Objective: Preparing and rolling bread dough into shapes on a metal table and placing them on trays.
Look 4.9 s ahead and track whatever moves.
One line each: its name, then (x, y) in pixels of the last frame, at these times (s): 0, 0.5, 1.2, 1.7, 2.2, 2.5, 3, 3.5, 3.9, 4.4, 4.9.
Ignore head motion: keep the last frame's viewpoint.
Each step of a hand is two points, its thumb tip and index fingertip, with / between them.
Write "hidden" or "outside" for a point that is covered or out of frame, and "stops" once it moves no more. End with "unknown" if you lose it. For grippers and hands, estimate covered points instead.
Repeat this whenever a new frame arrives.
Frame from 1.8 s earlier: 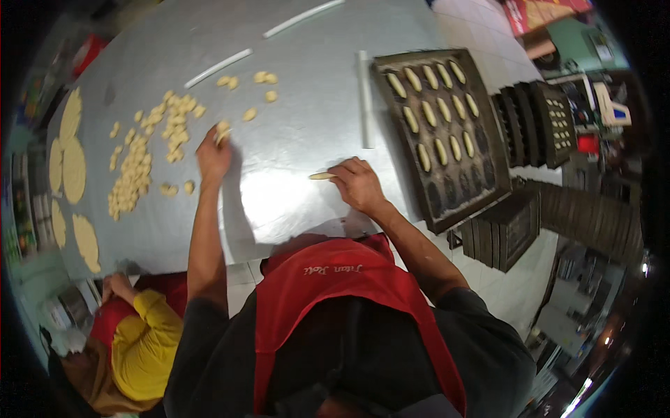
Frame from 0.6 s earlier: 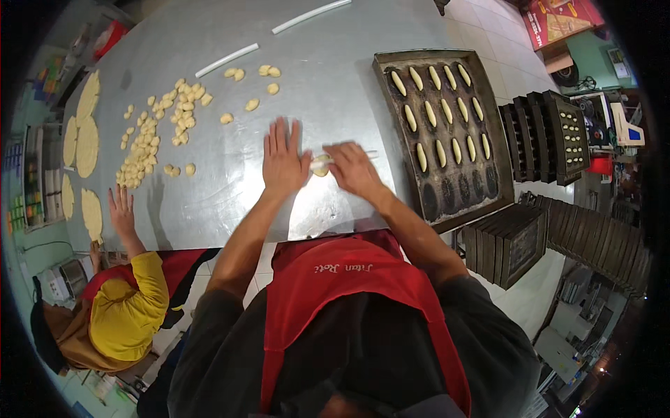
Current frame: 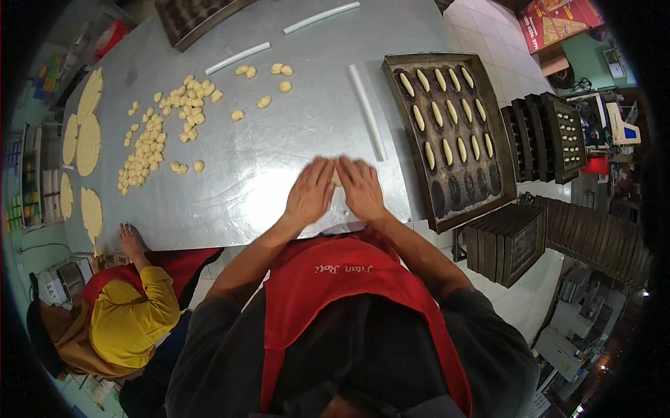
white rolling pin: (368, 111) (368, 111) (368, 111) (368, 111) (339, 152) (334, 178) (381, 112) (381, 112) (381, 112) (381, 112) (368, 155)
small dough piece: (335, 178) (340, 196) (353, 170) (438, 195) stops
small dough piece: (217, 95) (217, 95) (258, 139) (335, 160) (335, 156) (336, 162) (335, 168) (338, 183) (333, 173) (455, 189) (456, 190)
small dough piece: (184, 137) (184, 137) (184, 137) (184, 137) (184, 137) (184, 137) (184, 137) (185, 143) (234, 144) (291, 159) (341, 164)
left hand: (331, 186)/(330, 161) (261, 159)/(256, 147) (259, 139)/(255, 133) (325, 163)/(327, 147) (318, 147)/(313, 119) (327, 185)/(324, 156) (335, 196)/(335, 173) (208, 144)/(198, 137) (237, 142)/(229, 140) (290, 156)/(290, 150) (333, 180)/(338, 157)
right hand: (345, 181)/(339, 160) (312, 194)/(319, 162) (363, 180)/(366, 168) (392, 136)/(402, 126) (346, 158)/(342, 142) (349, 179)/(353, 165) (349, 187)/(341, 168) (313, 182)/(323, 149) (331, 177)/(334, 160) (463, 194)/(473, 187) (362, 153)/(364, 141)

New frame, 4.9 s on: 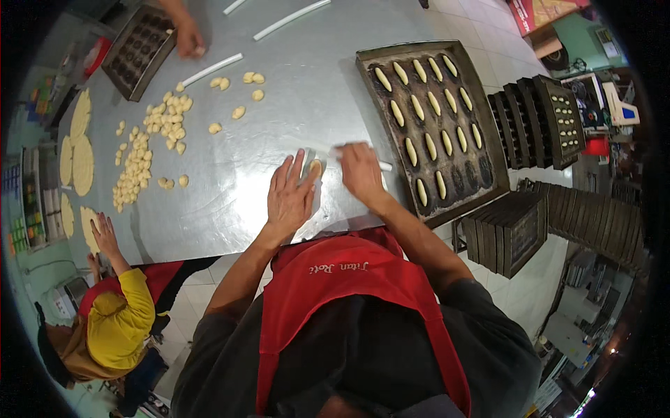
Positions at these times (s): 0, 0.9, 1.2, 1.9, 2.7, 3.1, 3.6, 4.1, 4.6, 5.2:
white rolling pin: (343, 157) (346, 112) (346, 112) (346, 112) (370, 107) (352, 158) (327, 183) (371, 120) stops
small dough piece: (315, 169) (312, 173) (309, 144) (309, 176) (457, 177) stops
small dough piece: (180, 147) (180, 147) (180, 147) (234, 158) (323, 162) (321, 167) (320, 168) (319, 175) (316, 184) (335, 172)
small dough piece: (171, 144) (171, 144) (171, 144) (171, 144) (171, 144) (171, 144) (171, 144) (171, 144) (171, 144) (258, 172)
left hand: (311, 185)/(314, 162) (315, 194)/(312, 174) (294, 186)/(291, 175) (241, 157)/(233, 150) (319, 168)/(319, 154) (315, 173)/(313, 143) (316, 194)/(311, 164) (314, 202)/(319, 184) (184, 152)/(172, 152) (262, 171)/(258, 164)
right hand: (341, 155)/(342, 142) (332, 187)/(319, 172) (301, 168)/(300, 149) (314, 183)/(313, 164) (359, 132)/(365, 112) (348, 160)/(348, 147) (332, 187)/(336, 172) (338, 187)/(326, 173) (296, 184)/(302, 149) (349, 180)/(350, 173)

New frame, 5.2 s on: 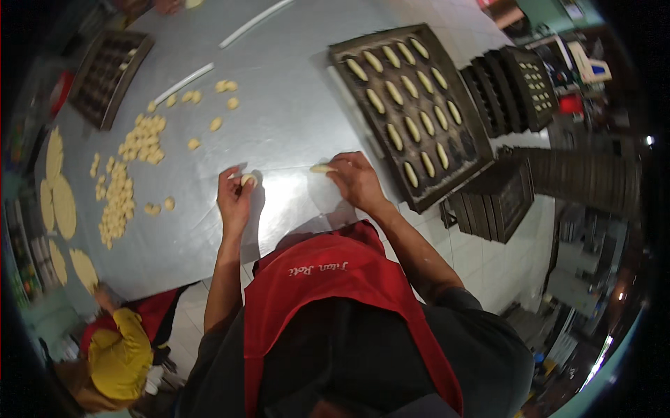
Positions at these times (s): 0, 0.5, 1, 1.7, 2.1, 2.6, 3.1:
white rolling pin: (354, 112) (354, 112) (336, 169) (345, 134) stops
small dough piece: (325, 168) (457, 148) stops
small dough piece: (248, 181) (278, 172) (308, 167) (313, 171) (308, 153) (291, 150) (365, 148)
left hand: (249, 179)/(244, 172) (280, 172)/(275, 163) (304, 176)/(292, 148) (311, 182)/(305, 158) (304, 204)/(301, 186) (250, 204)/(242, 191) (244, 203)/(237, 191)
right hand: (339, 174)/(339, 167) (425, 142)/(430, 128) (327, 166)/(320, 150) (323, 161)/(317, 144) (301, 169)/(300, 159) (273, 163)/(277, 135) (371, 156)/(372, 145)

